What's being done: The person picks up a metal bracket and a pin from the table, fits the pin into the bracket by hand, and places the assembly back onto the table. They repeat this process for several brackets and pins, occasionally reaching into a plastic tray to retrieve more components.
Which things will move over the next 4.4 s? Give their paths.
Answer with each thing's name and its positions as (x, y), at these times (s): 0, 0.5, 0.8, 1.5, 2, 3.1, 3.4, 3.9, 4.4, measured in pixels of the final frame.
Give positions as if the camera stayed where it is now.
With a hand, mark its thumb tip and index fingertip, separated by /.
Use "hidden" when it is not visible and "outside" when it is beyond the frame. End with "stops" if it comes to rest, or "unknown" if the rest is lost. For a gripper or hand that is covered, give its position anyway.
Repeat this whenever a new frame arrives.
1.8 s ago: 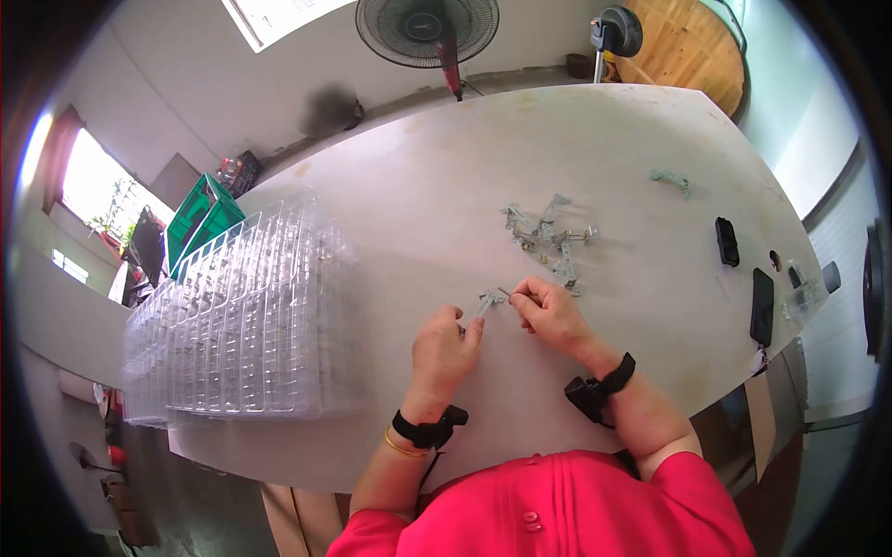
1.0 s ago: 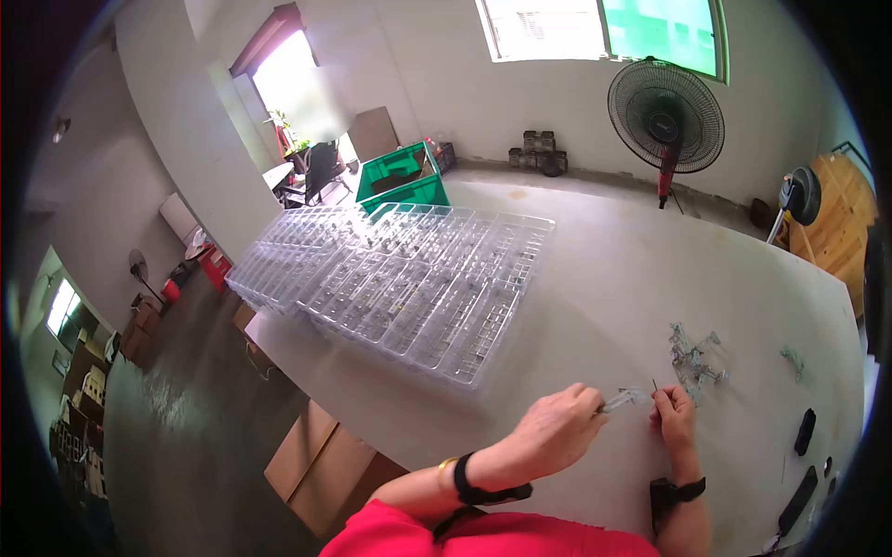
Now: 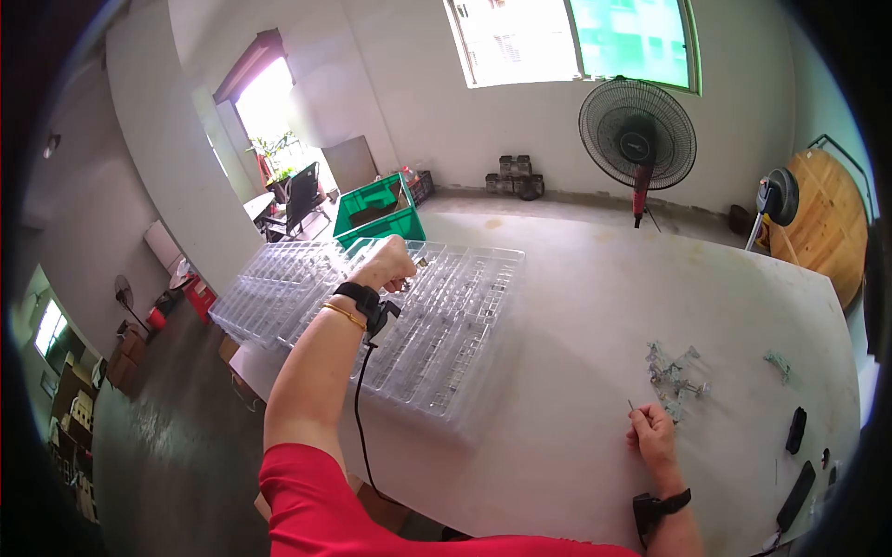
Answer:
thin metal pin: (631, 405) (631, 406) (622, 411) (729, 379) (718, 380) (691, 378) (643, 393) (616, 396) (617, 399)
metal bracket: hidden hidden hidden (679, 387) (656, 380) (630, 396) (602, 405) (593, 406) (592, 405)
left hand: (411, 271)/(401, 275) (418, 267)/(408, 267) (534, 286)/(519, 284) (686, 421)/(673, 395) (651, 400)/(649, 386) (628, 389)/(632, 395) (598, 396)/(603, 406) (595, 395)/(597, 404) (593, 394)/(595, 402)
right hand: (635, 411)/(635, 417) (634, 412)/(633, 418) (629, 417)/(623, 422) (728, 385)/(720, 390) (716, 386)/(710, 392) (692, 388)/(687, 390) (646, 403)/(642, 407) (621, 404)/(619, 408) (622, 406)/(620, 411)

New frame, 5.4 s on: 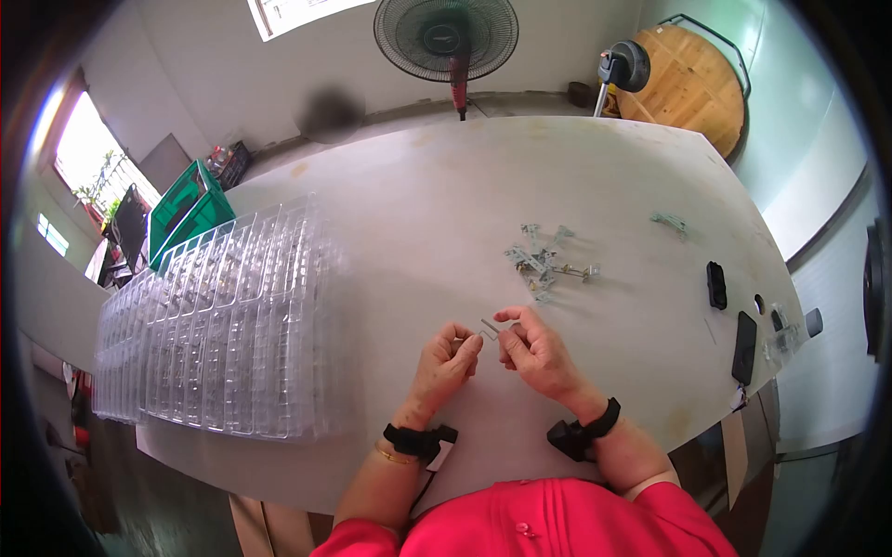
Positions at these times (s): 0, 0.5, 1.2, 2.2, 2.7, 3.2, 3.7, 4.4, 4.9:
thin metal pin: (491, 327) (501, 322) (497, 324) (496, 327) (500, 330) (526, 306) (501, 332) (502, 323) (491, 329)
metal bracket: (474, 338) (491, 353) (469, 338) (476, 338) (486, 345) (490, 347) (479, 355) (481, 333) (472, 326)
left hand: (476, 335)/(476, 342) (493, 351)/(488, 355) (461, 329)/(471, 335) (472, 335)/(474, 343) (483, 344)/(480, 351) (488, 345)/(490, 354) (463, 330)/(482, 344) (464, 335)/(478, 321) (456, 328)/(472, 330)
right hand: (504, 333)/(499, 326) (511, 326)/(512, 327) (507, 332)/(507, 334) (508, 332)/(503, 332) (512, 333)/(500, 339) (531, 312)/(524, 318) (509, 338)/(504, 336) (511, 324)/(501, 328) (503, 339)/(498, 340)

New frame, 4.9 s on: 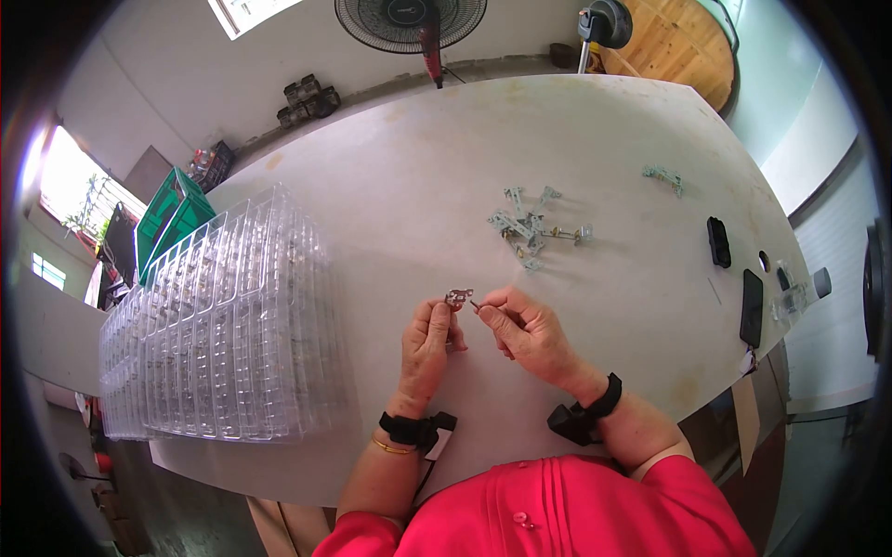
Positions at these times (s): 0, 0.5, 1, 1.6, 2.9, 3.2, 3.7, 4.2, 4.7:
thin metal pin: (474, 305) (477, 307) (482, 310) (485, 305) (481, 301) (480, 303) (489, 293) (481, 305) (493, 288)
metal bracket: (456, 302) (461, 305) (462, 311) (471, 321) (464, 315) (475, 320) (487, 331) (474, 320) (487, 318)
left hand: (439, 306)/(457, 306) (452, 310)/(458, 309) (454, 310)/(455, 310) (468, 324)/(463, 319) (462, 318)/(464, 320) (469, 323)/(467, 324) (484, 335)/(480, 332) (475, 324)/(466, 320) (471, 324)/(482, 328)
right hand: (488, 314)/(483, 315) (487, 314)/(482, 314) (488, 315)/(485, 302) (490, 309)/(488, 310) (495, 307)/(492, 310) (499, 305)/(486, 309) (493, 302)/(490, 306) (489, 307)/(484, 314) (502, 293)/(496, 296)

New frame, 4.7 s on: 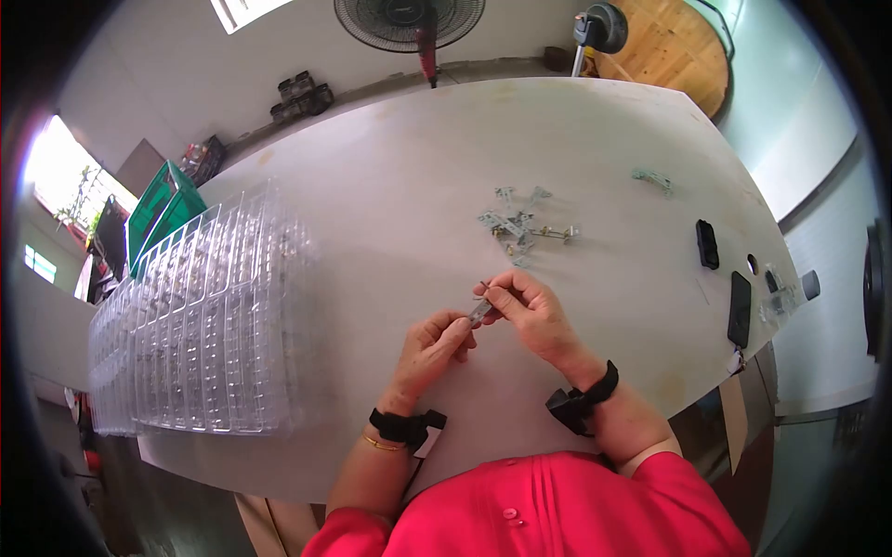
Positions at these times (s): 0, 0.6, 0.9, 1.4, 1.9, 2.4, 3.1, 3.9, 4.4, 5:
thin metal pin: (484, 284) (475, 299) (474, 306) (475, 299) (472, 298) (477, 291) (474, 293) (473, 298) (474, 297) (527, 260)
metal bracket: (477, 313) (462, 291) (468, 298) (456, 304) (444, 310) (437, 312) (150, 385) (187, 353) hidden hidden
left hand: (461, 319)/(472, 324) (457, 315)/(458, 301) (464, 321)/(459, 305) (448, 312)/(443, 297) (446, 319)/(433, 314) (437, 331)/(427, 333) (153, 400)/(150, 392) (190, 362)/(188, 368) (192, 365)/(186, 368) (497, 289)/(484, 288)
right hand: (492, 289)/(486, 292) (488, 305)/(487, 300) (484, 313)/(485, 310) (485, 307)/(490, 309) (482, 303)/(483, 310) (485, 298)/(485, 305) (484, 298)/(483, 305) (482, 301)/(482, 308) (481, 303)/(481, 310) (529, 265)/(522, 274)

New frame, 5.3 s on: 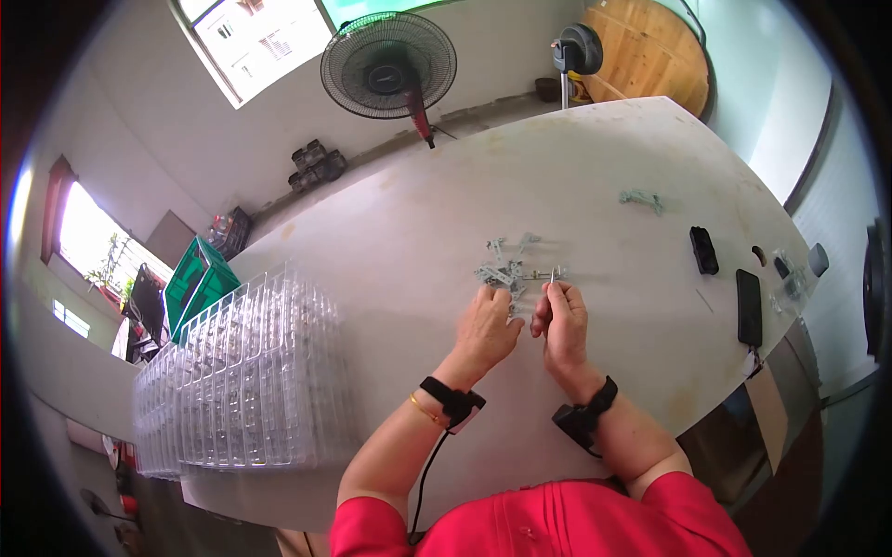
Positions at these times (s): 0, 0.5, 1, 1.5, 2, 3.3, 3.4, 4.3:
thin metal pin: (552, 278) (548, 276) (527, 288) (495, 307) (466, 350) (430, 333) (424, 339) (428, 348)
metal bracket: (511, 298) (486, 306) (473, 374) (469, 370) (466, 384) (417, 360) (417, 360) (433, 357)
metal bracket: (495, 276) (492, 284) (474, 307) stops
left hand: (516, 317)/(507, 299) (481, 308)/(478, 303) (476, 400)/(466, 385) (467, 350)/(453, 344) (460, 365)/(461, 364) (408, 352)/(427, 365) (407, 352)/(426, 364) (430, 357)/(441, 367)
right hand: (555, 284)/(547, 289) (551, 284)/(544, 290) (530, 295)/(525, 303) (499, 315)/(497, 322) (473, 354)/(471, 356) (439, 339)/(439, 339) (435, 344)/(437, 343) (438, 352)/(441, 344)

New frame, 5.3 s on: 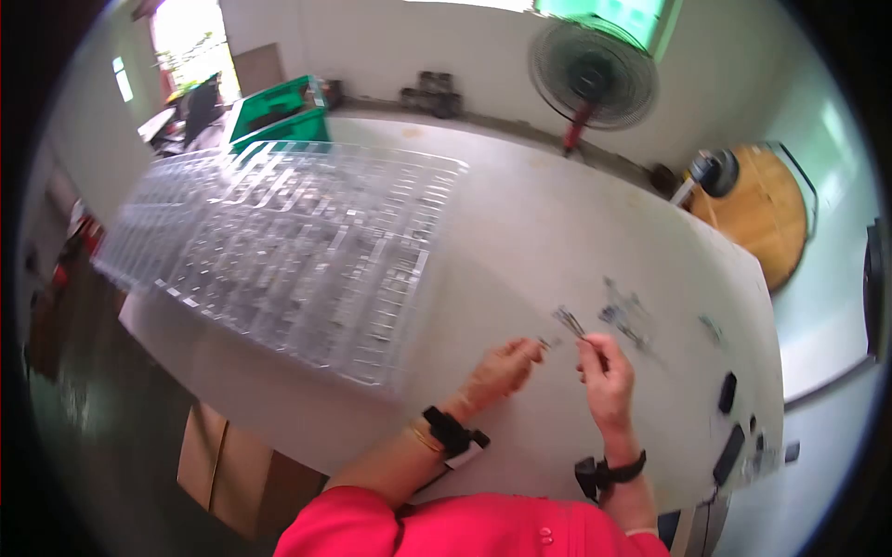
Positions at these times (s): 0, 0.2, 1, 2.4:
thin metal pin: (578, 336) (567, 346) (565, 352) (566, 374)
metal bracket: (541, 347) (537, 340) (545, 349) (554, 370)
left hand: (533, 341)/(538, 361) (528, 335)/(535, 356) (538, 344)/(539, 364) (552, 363)/(548, 386)
right hand: (585, 347)/(586, 345) (572, 355)/(571, 354) (572, 360)/(572, 355) (576, 377)/(577, 374)

